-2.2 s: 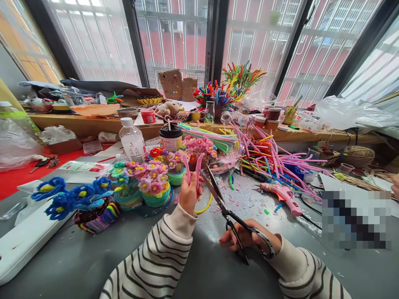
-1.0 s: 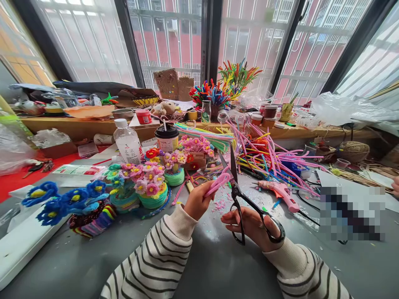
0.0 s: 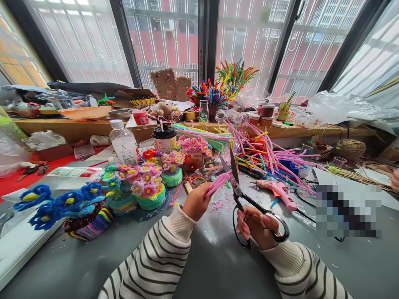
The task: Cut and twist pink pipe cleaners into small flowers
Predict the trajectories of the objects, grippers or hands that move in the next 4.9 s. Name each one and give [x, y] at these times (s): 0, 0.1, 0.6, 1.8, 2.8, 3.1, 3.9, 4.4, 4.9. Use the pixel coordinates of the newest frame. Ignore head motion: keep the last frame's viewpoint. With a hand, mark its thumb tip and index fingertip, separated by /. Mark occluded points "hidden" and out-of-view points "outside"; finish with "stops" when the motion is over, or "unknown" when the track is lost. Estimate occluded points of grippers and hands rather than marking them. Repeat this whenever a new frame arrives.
black-handled metal scissors: [238, 190] [239, 190] [247, 184] [252, 185] [247, 184] [251, 183] [244, 194] [241, 196] [233, 212]
folded pink pipe cleaners: [218, 184] [217, 183] [205, 183] [212, 183] [223, 189] [216, 185] [202, 176] [204, 169] [207, 171]
left hand: [213, 192]/[218, 189] [214, 192]/[218, 193] [206, 179]/[212, 185] [216, 191]/[215, 194] [225, 208]/[223, 213] [221, 197]/[218, 201] [208, 183]/[209, 183] [204, 179]/[209, 182] [207, 183]/[209, 183]
right hand: [261, 217]/[242, 221] [263, 216]/[244, 219] [271, 209]/[251, 214] [275, 213]/[254, 214] [278, 211]/[250, 212] [273, 204]/[255, 209] [251, 224]/[241, 218] [267, 233]/[243, 231] [272, 252]/[241, 250]

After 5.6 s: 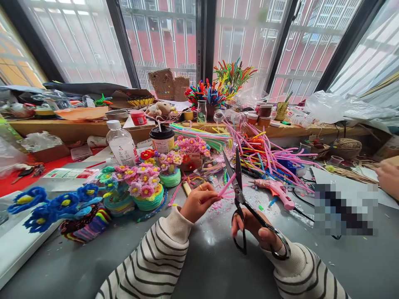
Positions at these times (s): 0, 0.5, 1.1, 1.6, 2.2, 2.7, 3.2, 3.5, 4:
black-handled metal scissors: [240, 197] [239, 200] [239, 196] [241, 201] [269, 192] [283, 219] [283, 227] [279, 237] [275, 221]
folded pink pipe cleaners: [225, 187] [223, 188] [226, 188] [225, 189] [203, 170] [192, 166] [194, 166] stops
left hand: [221, 199]/[223, 200] [218, 198]/[221, 198] [221, 200]/[223, 203] [219, 199]/[222, 199] [203, 182]/[208, 181] [194, 176]/[198, 176] stops
right hand: [262, 234]/[242, 230] [257, 235]/[248, 234] [266, 235]/[246, 230] [259, 241]/[249, 236] [261, 210]/[265, 217] [296, 235]/[301, 239] [293, 239]/[303, 249] [288, 248]/[296, 260] [281, 229]/[287, 238]

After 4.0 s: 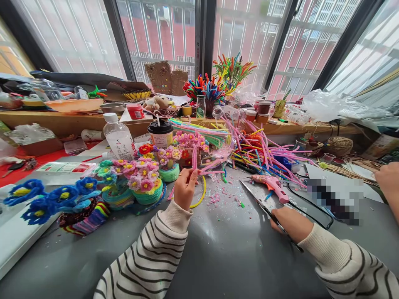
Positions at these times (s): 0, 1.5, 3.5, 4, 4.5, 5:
black-handled metal scissors: [270, 213] [269, 214] [267, 205] [271, 211] [276, 218] [282, 226]
right hand: [276, 221]/[281, 229] [270, 227]/[280, 231] [270, 214]/[283, 224] unknown

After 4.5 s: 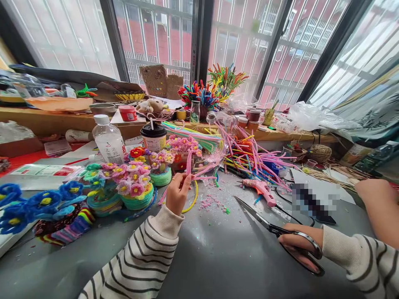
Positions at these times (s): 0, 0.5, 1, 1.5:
black-handled metal scissors: [265, 221] [270, 229] [269, 229] [264, 232]

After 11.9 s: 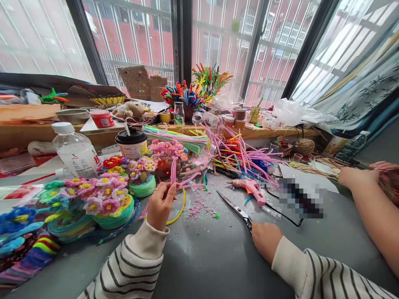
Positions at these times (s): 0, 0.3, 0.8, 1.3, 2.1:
black-handled metal scissors: [246, 218] [255, 227] [259, 224] [258, 228] [256, 231]
right hand: [260, 232]/[259, 239] [268, 239]/[266, 244] [281, 240]/[278, 246] [272, 243]/[274, 248] [276, 247]/[271, 250]

